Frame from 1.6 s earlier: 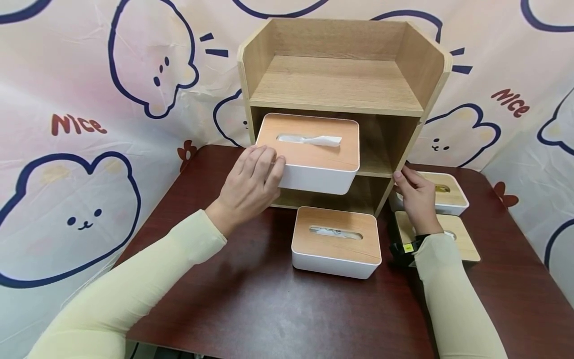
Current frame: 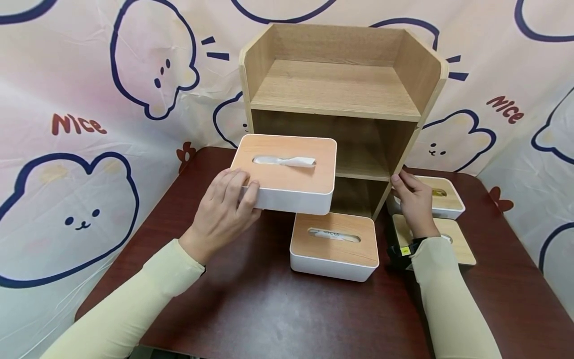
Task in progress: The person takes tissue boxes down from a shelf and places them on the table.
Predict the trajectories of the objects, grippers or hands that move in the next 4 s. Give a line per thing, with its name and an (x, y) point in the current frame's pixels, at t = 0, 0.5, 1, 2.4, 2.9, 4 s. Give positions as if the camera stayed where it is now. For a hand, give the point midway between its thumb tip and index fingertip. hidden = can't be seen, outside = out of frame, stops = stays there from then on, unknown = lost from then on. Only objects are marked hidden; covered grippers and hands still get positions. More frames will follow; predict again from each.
white tissue box with wooden lid: (283, 172) (271, 177) (260, 183) (236, 200) (233, 208) (233, 222)
left hand: (250, 192) (239, 198) (226, 204) (205, 221) (201, 227) (201, 238)

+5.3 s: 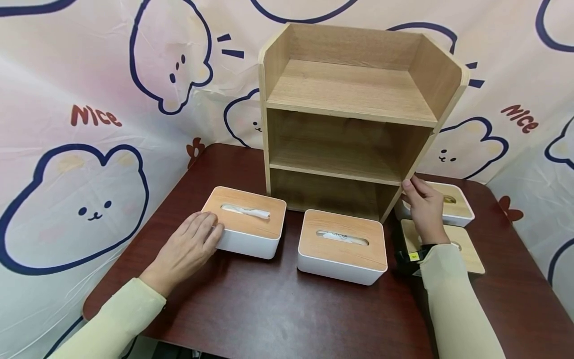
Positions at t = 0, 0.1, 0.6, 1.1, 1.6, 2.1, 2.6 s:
left hand: (209, 231) (210, 232) (212, 233) (209, 235) (208, 237) (208, 238) (218, 239)

